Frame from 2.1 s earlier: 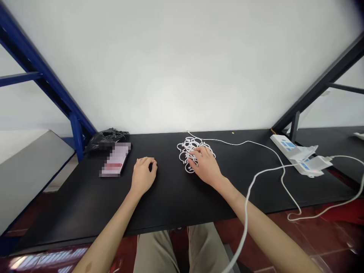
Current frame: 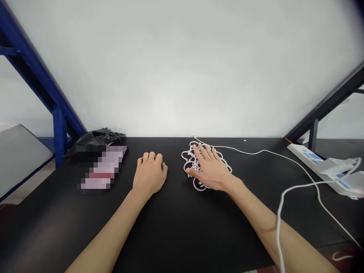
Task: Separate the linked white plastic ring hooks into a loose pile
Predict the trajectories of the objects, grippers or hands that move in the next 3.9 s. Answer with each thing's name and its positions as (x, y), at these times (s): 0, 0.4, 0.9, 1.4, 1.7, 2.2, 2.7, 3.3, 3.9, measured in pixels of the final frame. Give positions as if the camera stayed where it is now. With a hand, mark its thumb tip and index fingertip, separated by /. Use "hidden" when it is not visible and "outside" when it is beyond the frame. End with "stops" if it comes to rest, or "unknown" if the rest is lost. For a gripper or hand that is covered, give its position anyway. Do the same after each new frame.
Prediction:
white plastic ring hook: hidden hidden (187, 169) (184, 158) (184, 162) (180, 169) (184, 169) (144, 154) (141, 158)
white plastic ring hook: hidden hidden hidden hidden hidden hidden hidden (187, 156) (180, 162)
left hand: (163, 162)/(161, 166) (164, 160)/(161, 164) (183, 170)/(187, 164) (183, 163)/(183, 164) (182, 162)/(182, 161) (183, 174)/(186, 158) (184, 176)/(187, 161) (147, 156)/(143, 151) (175, 168)/(182, 162)
right hand: (187, 168)/(194, 146) (194, 155)/(198, 141) (201, 147)/(200, 148) (191, 160)/(183, 154) (185, 167)/(184, 160) (185, 165)/(180, 166) (186, 164)/(187, 170) (188, 162)/(189, 154) (187, 166)/(185, 165)

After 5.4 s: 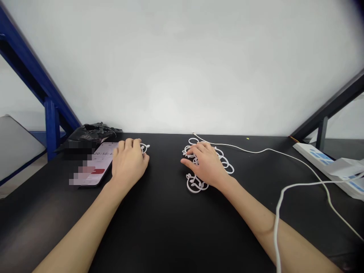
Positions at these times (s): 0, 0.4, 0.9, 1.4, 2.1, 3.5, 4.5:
white plastic ring hook: (188, 151) (188, 154) (176, 163) (174, 164) (151, 152) (132, 165) (132, 165)
white plastic ring hook: hidden hidden hidden hidden (189, 157) (179, 161) (145, 155)
left hand: (143, 151)/(141, 142) (137, 153)/(136, 142) (181, 171)/(181, 155) (178, 170)/(179, 158) (154, 155)/(154, 145) (179, 169)/(180, 148) (146, 156)/(144, 148)
right hand: (183, 160)/(187, 155) (189, 160)/(183, 156) (179, 162)/(177, 162) (179, 164)/(176, 162) (189, 153)/(192, 146) (178, 165)/(174, 159) (202, 143)/(203, 146)

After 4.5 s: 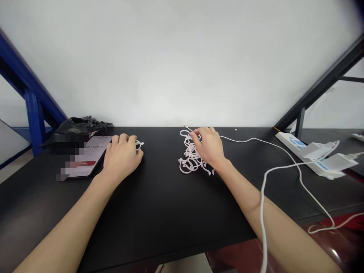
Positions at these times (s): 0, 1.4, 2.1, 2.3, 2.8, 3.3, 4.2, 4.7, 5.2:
white plastic ring hook: hidden (191, 142) (186, 151) (183, 153) (168, 150) (170, 154) (139, 142) stops
white plastic ring hook: hidden hidden hidden hidden hidden hidden (178, 156) (170, 154) (154, 145)
left hand: (138, 147)/(135, 140) (170, 156)/(171, 152) (176, 160)/(179, 160) (184, 163)/(183, 145) (170, 158)/(167, 148) (172, 159)/(172, 150) (176, 159)/(175, 147) (173, 158)/(172, 148) (157, 148)/(157, 139)
right hand: (192, 133)/(193, 135) (192, 129)/(200, 143) (185, 133)/(192, 148) (183, 133)/(188, 151) (174, 149)/(171, 144) (171, 149)/(170, 155) (173, 146)/(172, 148) (170, 148)/(172, 149) (177, 141)/(178, 140)

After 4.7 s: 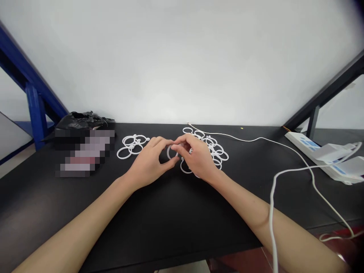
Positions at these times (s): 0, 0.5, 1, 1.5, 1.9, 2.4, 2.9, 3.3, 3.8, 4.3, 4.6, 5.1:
white plastic ring hook: (172, 152) (156, 143) (150, 145) (143, 146) (143, 146) (143, 146) (143, 146) (143, 146) hidden hidden hidden hidden
white plastic ring hook: hidden (187, 167) (186, 165) (173, 156) (171, 154) (165, 148) (123, 139) (120, 143) (116, 148) stops
white plastic ring hook: hidden hidden hidden hidden hidden hidden hidden (175, 166) (169, 156) (166, 160) (168, 156) (149, 148)
left hand: (175, 157)/(175, 147) (159, 146)/(159, 137) (160, 146)/(161, 136) (177, 161)/(177, 151) (176, 161)/(175, 151) (168, 152)/(167, 141) (133, 139)/(121, 138) (136, 136)/(126, 131) (174, 163)/(176, 148) (177, 165)/(171, 157) (175, 162)/(173, 152) (153, 149)/(150, 139)
right hand: (173, 146)/(175, 147) (180, 139)/(182, 138) (179, 159)/(185, 160) (175, 147)/(174, 148) (171, 151)/(172, 150) (171, 149)/(174, 142) (170, 162)/(181, 162) (170, 166)/(170, 165) (169, 151)/(169, 150) (168, 154)/(168, 156) (168, 152)/(170, 154) (189, 136)/(191, 136)

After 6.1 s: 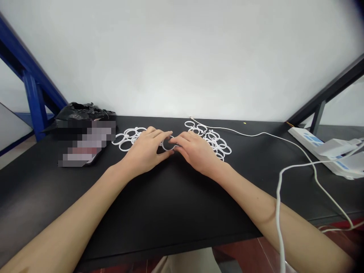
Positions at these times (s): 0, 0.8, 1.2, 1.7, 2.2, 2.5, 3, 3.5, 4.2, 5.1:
white plastic ring hook: (169, 143) (173, 147) (156, 134) (141, 137) hidden hidden hidden hidden hidden hidden
white plastic ring hook: hidden hidden hidden hidden (193, 140) (180, 147) (172, 143) (177, 143) (183, 137) (145, 126)
left hand: (173, 149)/(174, 135) (178, 154)/(178, 147) (161, 139)/(158, 130) (148, 145)/(145, 137) (155, 148)/(150, 133) (173, 151)/(169, 133) (176, 153)/(174, 144) (169, 146)/(172, 139) (170, 148)/(172, 146) (144, 136)/(146, 122)
right hand: (177, 148)/(170, 145) (171, 147)/(175, 150) (196, 122)/(192, 130) (187, 138)/(198, 143) (185, 133)/(189, 137) (176, 138)/(176, 140) (175, 139)/(174, 140) (176, 136)/(177, 140) (183, 131)/(181, 134) (177, 142)/(177, 140)

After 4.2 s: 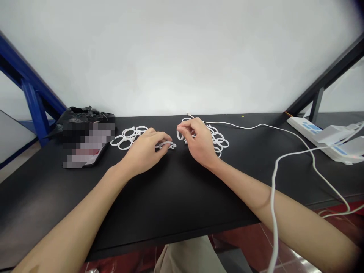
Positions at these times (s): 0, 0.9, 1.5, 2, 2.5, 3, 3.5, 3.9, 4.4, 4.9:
white plastic ring hook: (180, 133) (142, 126) (137, 139) hidden hidden hidden hidden hidden hidden hidden
white plastic ring hook: (165, 145) (168, 153) (168, 153) (160, 156) (159, 157) (170, 143) (167, 142) (170, 143) (148, 127) (142, 133)
left hand: (169, 145)/(171, 143) (142, 135)/(144, 122) (126, 146)/(142, 138) (158, 143)/(166, 140) (157, 138)/(165, 139) (171, 146)/(172, 138) (171, 147)/(171, 134) (172, 149)/(172, 138) (153, 132)/(150, 120) (145, 133)/(143, 124)
right hand: (179, 128)/(178, 131) (175, 139)/(175, 137) (178, 146)/(172, 145) (179, 147)/(174, 147) (166, 161)/(166, 161) (176, 140)/(169, 137) (171, 139)/(168, 139) (173, 137)/(172, 142) (179, 135)/(179, 129) (186, 141)/(181, 137)

